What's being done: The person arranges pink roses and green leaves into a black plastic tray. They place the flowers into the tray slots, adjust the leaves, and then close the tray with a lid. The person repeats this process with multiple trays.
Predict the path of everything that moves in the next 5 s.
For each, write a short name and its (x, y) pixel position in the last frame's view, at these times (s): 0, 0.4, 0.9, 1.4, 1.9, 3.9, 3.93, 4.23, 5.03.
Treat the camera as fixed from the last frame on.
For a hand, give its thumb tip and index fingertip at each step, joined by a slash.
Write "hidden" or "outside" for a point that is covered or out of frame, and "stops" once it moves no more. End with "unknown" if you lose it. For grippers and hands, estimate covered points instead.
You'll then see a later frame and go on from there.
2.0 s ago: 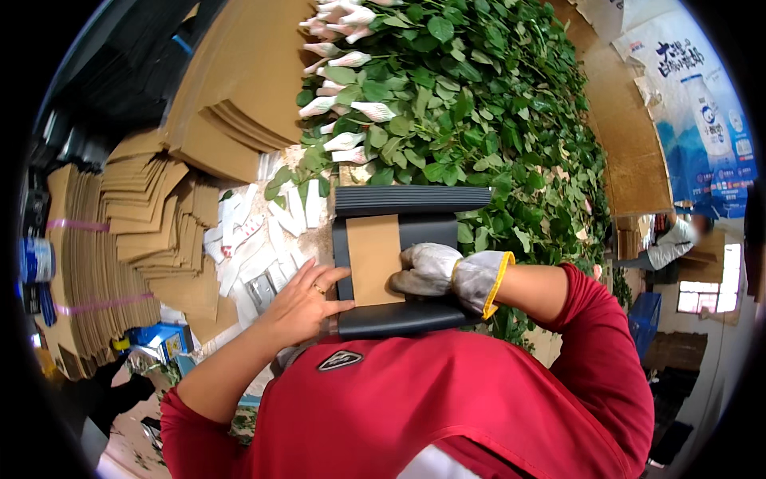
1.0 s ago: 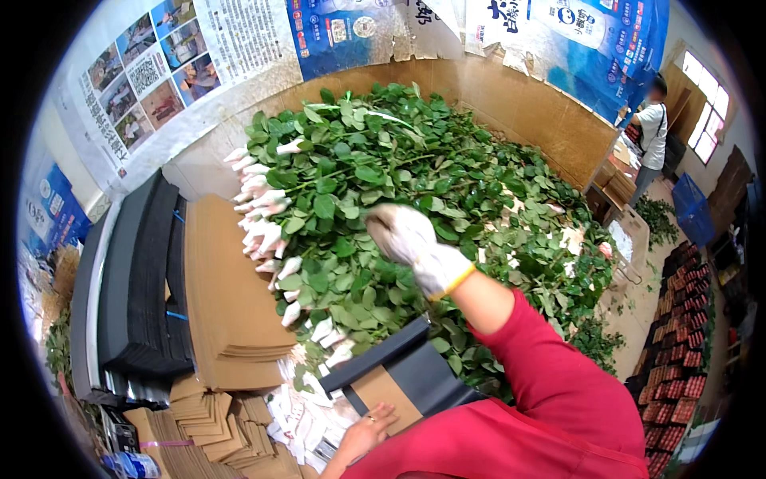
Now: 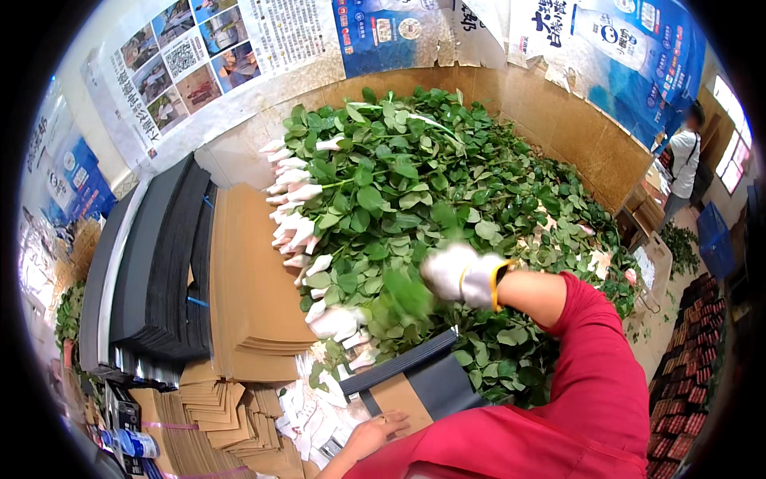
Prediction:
pink rose with leafy stem: (337, 187) (345, 210) (490, 56) (439, 415) stops
pink rose with leafy stem: hidden hidden hidden hidden (412, 349) (441, 400) (442, 400) (437, 400) (444, 396)
left hand: (402, 436)/(408, 424) (396, 444)/(400, 421) (402, 423)/(403, 419) (405, 443)/(414, 426) (407, 447)/(414, 436) (401, 444)/(406, 426) (401, 444)/(405, 422) (394, 442)/(394, 415) (400, 441)/(398, 415)
right hand: (437, 276)/(437, 273) (384, 198)/(381, 192) (547, 109)/(540, 108) (478, 361)/(462, 357) (427, 296)/(429, 288) (509, 389)/(489, 364) (509, 385)/(488, 364) (507, 387)/(503, 378) (504, 373)/(499, 362)

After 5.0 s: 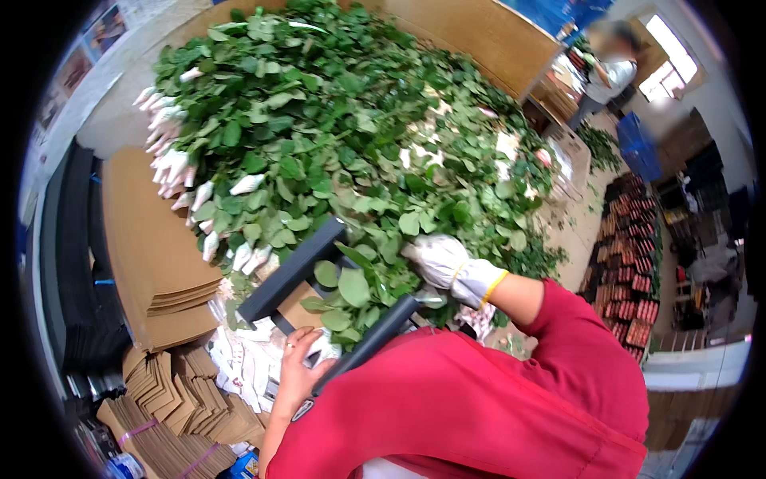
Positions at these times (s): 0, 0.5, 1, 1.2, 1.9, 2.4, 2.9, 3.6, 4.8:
pink rose with leafy stem: (357, 299) (341, 300) stops
bunch of net-sleeved roses: hidden (217, 64) (217, 64) (217, 64) (241, 88) (160, 63) outside (187, 64) (195, 68)
left hand: (332, 362)/(319, 333) (333, 359)/(327, 332) (340, 368)/(334, 344) (332, 360)/(332, 341) (327, 357)/(326, 338) (335, 357)/(338, 341) (327, 363)/(325, 344) (338, 360)/(336, 339) (329, 355)/(326, 336)
right hand: (417, 262)/(410, 252) (316, 151)/(307, 142) (288, 155)/(287, 155) (244, 62)/(235, 47) (236, 88)/(215, 75) (162, 94)/(152, 78) (321, 37)/(314, 28) (174, 77)/(170, 67) (207, 69)/(203, 53)

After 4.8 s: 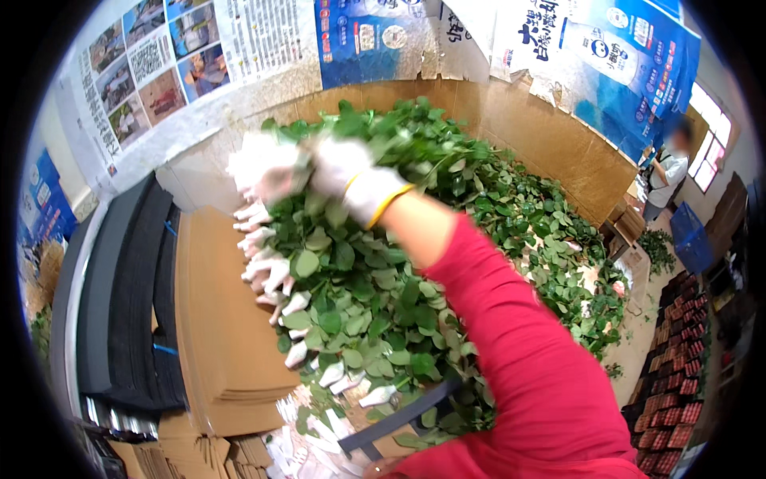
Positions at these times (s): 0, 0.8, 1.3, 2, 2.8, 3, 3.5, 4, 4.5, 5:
bunch of net-sleeved roses: (323, 162) (355, 343) stops
bunch of three pink roses: hidden (382, 286) (472, 211) (417, 318) (439, 321) (513, 195) (343, 225) (653, 215) (390, 442) (375, 450)
left hand: (399, 470)/(401, 453) (410, 476)/(410, 453) (409, 478)/(403, 453) (411, 478)/(405, 451) (402, 476)/(410, 456) (406, 478)/(409, 456) outside/(396, 454) (411, 475)/(398, 443) outside outside
right hand: (330, 163)/(326, 141) (387, 291)/(372, 255) (471, 207)/(465, 184) (425, 315)/(415, 303) (442, 325)/(430, 307) (501, 207)/(498, 185) (371, 230)/(367, 231) (651, 217)/(617, 145) (393, 430)/(360, 427) (383, 434)/(348, 435)

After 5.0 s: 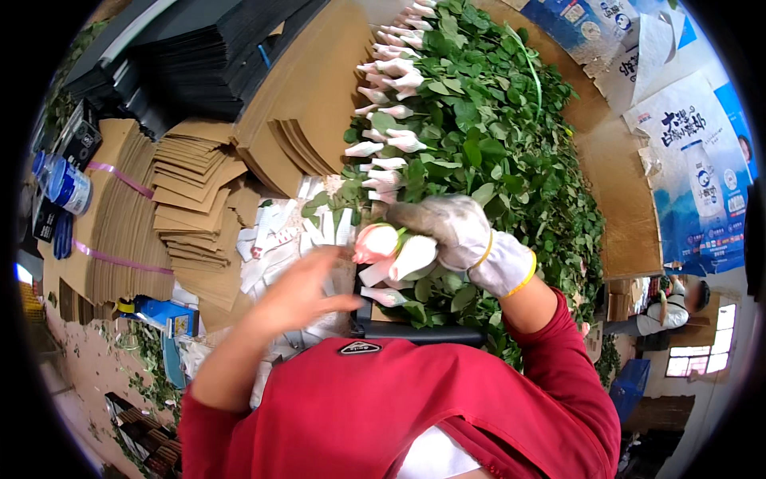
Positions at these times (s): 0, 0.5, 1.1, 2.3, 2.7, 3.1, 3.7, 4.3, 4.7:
pink rose with leafy stem: (421, 307) (421, 307) (421, 307) (403, 323) stops
bunch of three pink roses: (405, 248) (392, 255) (561, 214) (410, 313) (432, 305) (496, 308) (403, 299) (509, 301) (501, 306)
left hand: (350, 297)/(343, 273) (382, 294)/(361, 278) (379, 317)/(393, 277) (330, 319)/(328, 304) (383, 333)/(391, 284) (378, 330)/(389, 300) (380, 328)/(391, 301) (380, 311)/(391, 282) (373, 310)/(386, 280)
right hand: (419, 239)/(399, 215) (409, 242)/(387, 218) (540, 251)/(533, 232) (421, 327)/(415, 300) (440, 308)/(428, 300) (476, 306)/(463, 288) (423, 306)/(413, 276) (496, 308)/(496, 274) (496, 309)/(496, 271)

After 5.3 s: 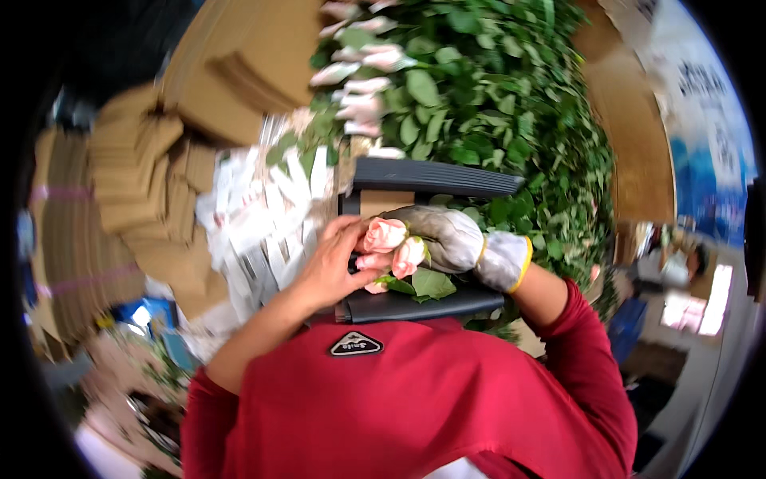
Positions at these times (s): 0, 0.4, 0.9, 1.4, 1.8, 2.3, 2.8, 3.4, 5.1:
bunch of three pink roses: (395, 243) (393, 249) (396, 250) (397, 256) (394, 257) (470, 267) (396, 235) (392, 225) (384, 223)
left hand: (374, 274)/(370, 226) (350, 254)/(349, 242) (363, 250)/(363, 242) (335, 234)/(339, 237) (339, 259)/(340, 203) (387, 280)/(391, 245) (385, 279)/(385, 245) (373, 254)/(378, 221) (372, 266)/(376, 225)
right hand: (402, 250)/(387, 226) (408, 264)/(389, 231) (409, 261)/(390, 230) (412, 258)/(390, 232) (416, 249)/(389, 227) (451, 269)/(438, 233) (417, 236)/(393, 201) (436, 214)/(432, 203) (367, 261)/(363, 242)

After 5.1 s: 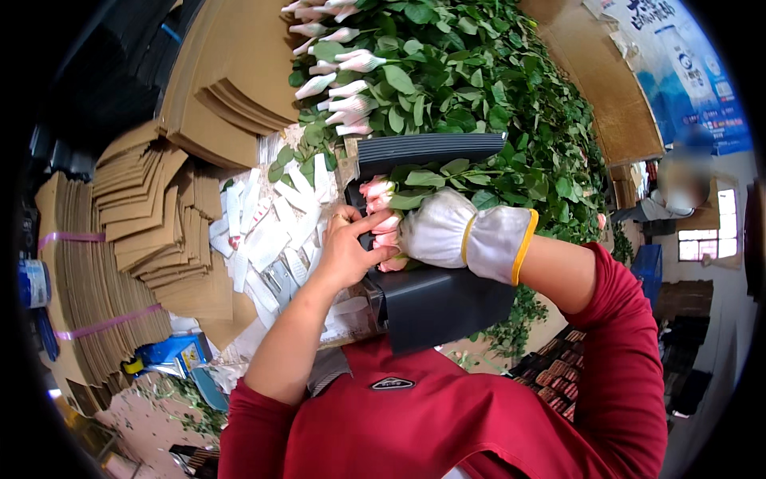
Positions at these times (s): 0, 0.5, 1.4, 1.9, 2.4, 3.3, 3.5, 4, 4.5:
black corrugated wrapping sheet: (433, 251) (433, 251) (420, 221) (410, 233) (412, 211) (435, 188) stops
small brown cardboard piece: hidden hidden hidden hidden (438, 244) (406, 204) (407, 216) (413, 209) (413, 209)
pink rose with leafy stem: hidden hidden hidden hidden hidden (396, 67) (396, 67) outside (386, 95)
left hand: (390, 255)/(385, 215) (398, 257)/(389, 216) (367, 247)/(370, 227) (378, 194)/(376, 188) (366, 183)/(362, 185) (390, 257)/(397, 238) (389, 266)/(398, 247) (391, 263)/(398, 247) (408, 243)/(424, 217)
right hand: (385, 246)/(378, 230) (428, 254)/(430, 253) (419, 242)/(389, 195) (162, 194)/(142, 177) (451, 220)/(448, 225) (429, 264)/(433, 253) (416, 207)/(417, 205) outside (396, 124)/(387, 91)

